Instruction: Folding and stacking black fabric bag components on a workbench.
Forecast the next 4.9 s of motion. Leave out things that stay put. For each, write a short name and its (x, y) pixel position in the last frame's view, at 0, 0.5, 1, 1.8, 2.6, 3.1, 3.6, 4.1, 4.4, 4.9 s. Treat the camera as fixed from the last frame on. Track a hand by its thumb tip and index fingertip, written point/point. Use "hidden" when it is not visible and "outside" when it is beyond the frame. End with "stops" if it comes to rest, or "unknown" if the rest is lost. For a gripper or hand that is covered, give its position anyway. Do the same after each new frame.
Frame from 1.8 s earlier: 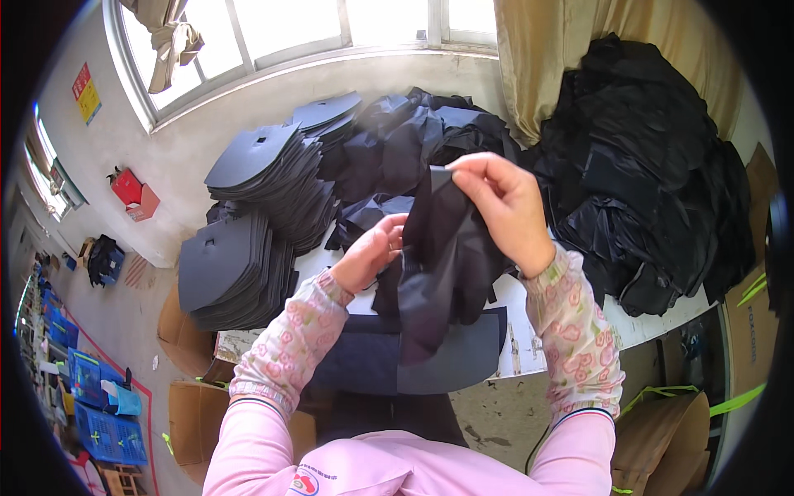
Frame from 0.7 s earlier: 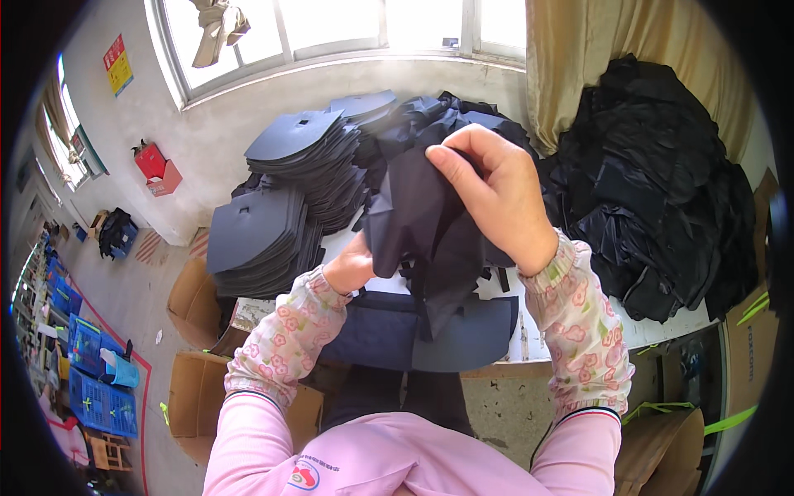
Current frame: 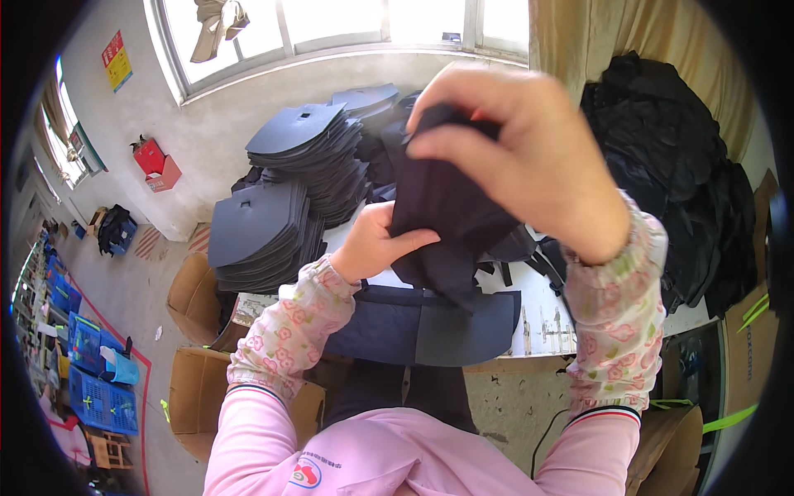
black fabric panel with strap: (449, 211) (521, 231) (399, 365) (396, 327) (366, 318) (376, 319) (393, 324) (380, 332) (440, 335) (368, 317)
gray slotted foam panel: (248, 221) (248, 221) (248, 221) (248, 221) (248, 221) (248, 211) (365, 253) (409, 299) (406, 298) (456, 320)
left hand: (432, 240)/(436, 223) (344, 281)/(344, 268) (287, 334)/(283, 327) (299, 306)/(297, 296) (337, 275)/(338, 240) (248, 246)/(248, 219) (328, 289)/(335, 275) (384, 315)/(384, 274) (392, 293)/(394, 286) (252, 255)/(249, 261)
right hand: (440, 139)/(440, 121) (672, 163)/(667, 142) (525, 329)/(527, 326) (452, 353)/(450, 316) (380, 285)/(374, 275) (389, 284)/(384, 289) (405, 274)/(405, 271) (399, 295)/(395, 285) (419, 292)/(403, 298) (473, 292)/(466, 288)

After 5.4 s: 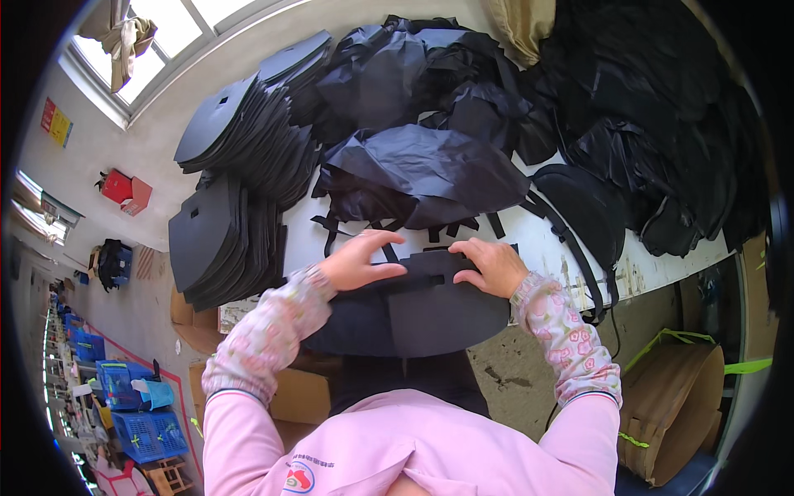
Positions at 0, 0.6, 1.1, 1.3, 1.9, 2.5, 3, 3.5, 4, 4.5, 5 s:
black fabric panel with strap: (428, 171) (428, 171) (428, 171) (428, 171) (394, 171) (374, 92) (385, 135) (386, 142) (386, 187) (368, 380) (351, 280)
left hand: (397, 273)/(398, 245) (433, 286)/(448, 268) (440, 275)/(454, 246) (444, 307)/(459, 263) (332, 175)/(368, 187) (323, 53)/(326, 40) (353, 105)/(379, 76) (375, 87)/(346, 47) (352, 174)/(346, 157) (231, 342)/(239, 334) (254, 317)/(254, 312)
right hand: (458, 278)/(457, 251) (458, 286)/(455, 263) (458, 282)/(457, 258) (467, 272)/(469, 249) (411, 227)/(416, 219) (399, 198)/(401, 196) (430, 103)/(406, 42) (439, 46)/(439, 41) (440, 191)/(435, 179) (515, 405)/(505, 398) (421, 196)/(420, 193)

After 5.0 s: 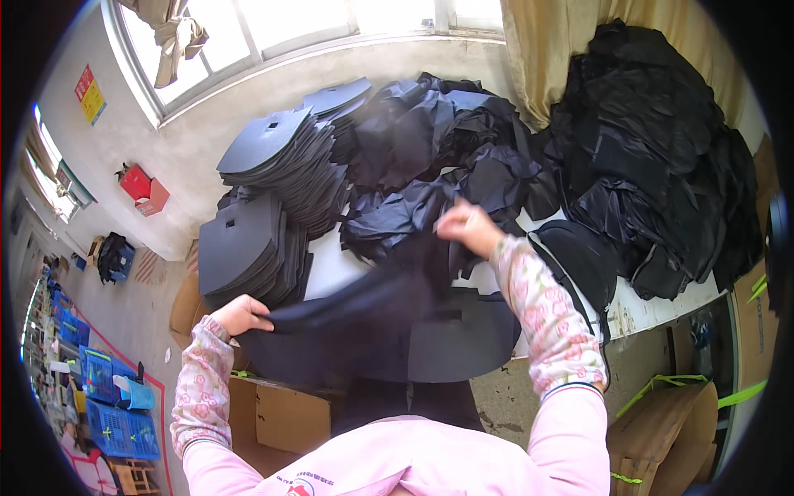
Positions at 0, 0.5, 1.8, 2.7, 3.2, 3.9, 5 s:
black fabric panel with strap: (366, 310) (383, 350) (414, 343) (412, 342) (411, 345) (407, 339) (375, 339)
black fabric panel with strap: (441, 256) (441, 256) (447, 212) (455, 251) (402, 189) (435, 240) (435, 240)
left hand: (271, 331)/(272, 327) (258, 342)/(254, 338) (324, 325)/(319, 311) (327, 321)/(321, 308) (327, 321)/(322, 311) (323, 317)/(317, 308) (278, 316)/(273, 307)
right hand: (441, 238)/(440, 235) (524, 336)/(521, 333) (439, 156)/(432, 151) (473, 243)/(464, 239) (459, 175)/(456, 154) (495, 310)/(499, 306) (445, 367)/(434, 325)

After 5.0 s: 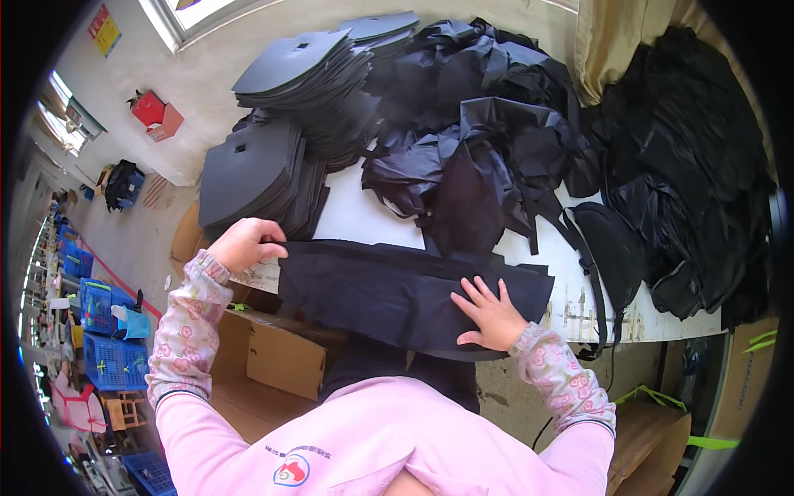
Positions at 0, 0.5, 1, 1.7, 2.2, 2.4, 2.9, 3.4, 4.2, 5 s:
black fabric panel with strap: (391, 295) (374, 297) (372, 293) (395, 301) (456, 337) (477, 342) (345, 290) (371, 304) stops
gray slotted foam panel: (244, 169) (244, 169) (240, 155) (396, 233) (402, 308) (414, 318) (448, 307) (469, 322) (453, 329) (474, 319)
left hand: (287, 257)/(283, 246) (284, 206)/(263, 166) (243, 196)/(243, 167) (323, 293)/(349, 263) (397, 282)/(392, 263) (407, 276)/(403, 267) (273, 221)/(275, 224) (400, 269)/(406, 237) (454, 306)/(469, 293) (435, 367)/(469, 351)
right hand: (457, 337)/(455, 290) (396, 272)/(391, 264) (389, 267)/(386, 268) (427, 239)/(430, 236) (410, 276)/(398, 269) (450, 260)/(404, 287) (471, 288)/(464, 261) (488, 308)/(484, 269) (491, 301)/(485, 274) (498, 234)/(509, 221)

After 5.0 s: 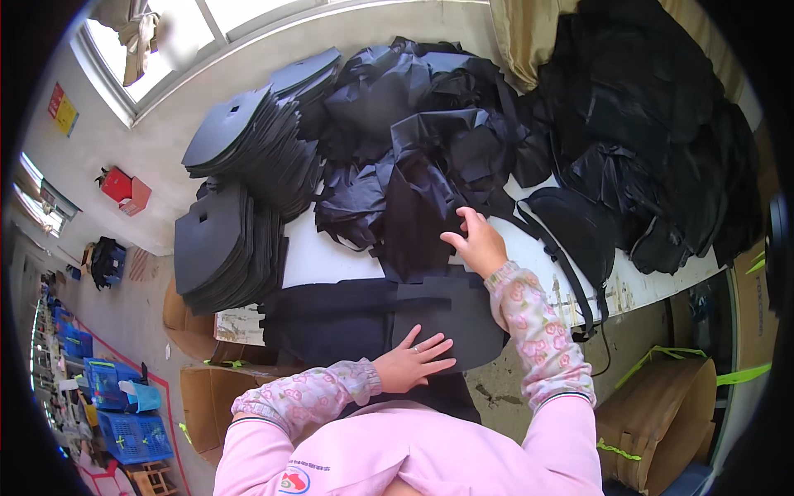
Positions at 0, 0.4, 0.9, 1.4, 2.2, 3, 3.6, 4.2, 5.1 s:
black fabric panel with strap: (416, 221) (379, 215) (319, 276) (350, 267) (255, 238) (336, 329) (382, 366) (369, 345) (369, 328)
left hand: (422, 384)/(450, 362) (377, 212)/(359, 183) (335, 252)/(346, 244) (378, 274)/(371, 235) (247, 187)/(222, 175) (310, 321)/(309, 292) (293, 332)/(287, 314) (275, 325)/(271, 308) (263, 309)/(259, 297)
right hand: (449, 243)/(458, 227) (350, 292)/(350, 289) (405, 227)/(377, 218) (376, 249)/(379, 242) (318, 202)/(298, 170) (442, 317)/(433, 309) (477, 320)/(454, 311) (485, 314)/(479, 303) (437, 349)/(425, 311)

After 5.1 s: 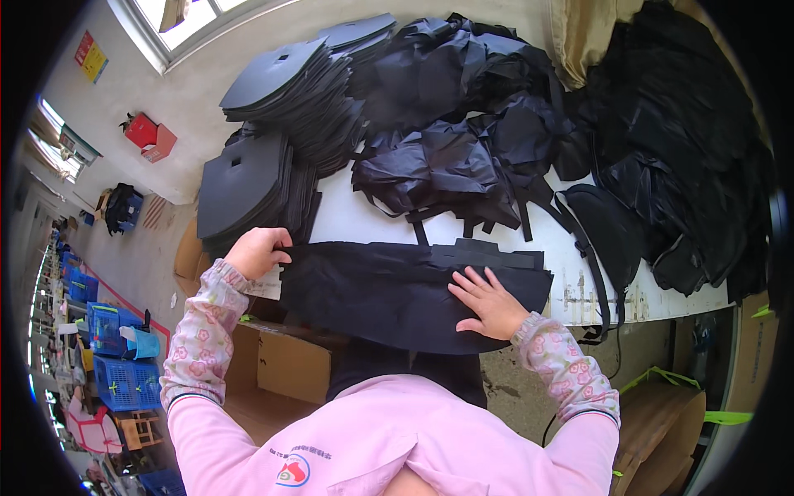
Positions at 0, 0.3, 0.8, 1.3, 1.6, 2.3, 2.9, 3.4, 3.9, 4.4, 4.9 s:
black fabric panel with strap: (397, 295) (393, 320) (374, 296) (375, 293) (354, 305) (347, 299) (362, 305) (426, 333) (345, 290) (415, 293) (415, 293)
gray slotted foam panel: (239, 182) (239, 182) (239, 182) (239, 182) (239, 182) (244, 180) (328, 208) (372, 306) (422, 304) (466, 302) (461, 309)
left hand: (289, 262)/(286, 249) (389, 298)/(392, 278) (333, 291)/(324, 282) (339, 312)/(342, 307) (299, 271)/(315, 261) (257, 216)/(245, 185) (290, 275)/(295, 253) (373, 283)/(369, 265) (296, 238)/(290, 237) (340, 240)/(339, 212) (448, 291)/(474, 265)
right hand: (460, 327)/(454, 286) (386, 293)/(371, 241) (408, 290)/(402, 278) (409, 292)/(404, 282) (382, 292)/(369, 275) (382, 260)/(372, 249) (388, 231)/(392, 227) (384, 276)/(376, 267) (453, 277)/(447, 251) (487, 285)/(487, 254) (485, 293)/(484, 252)

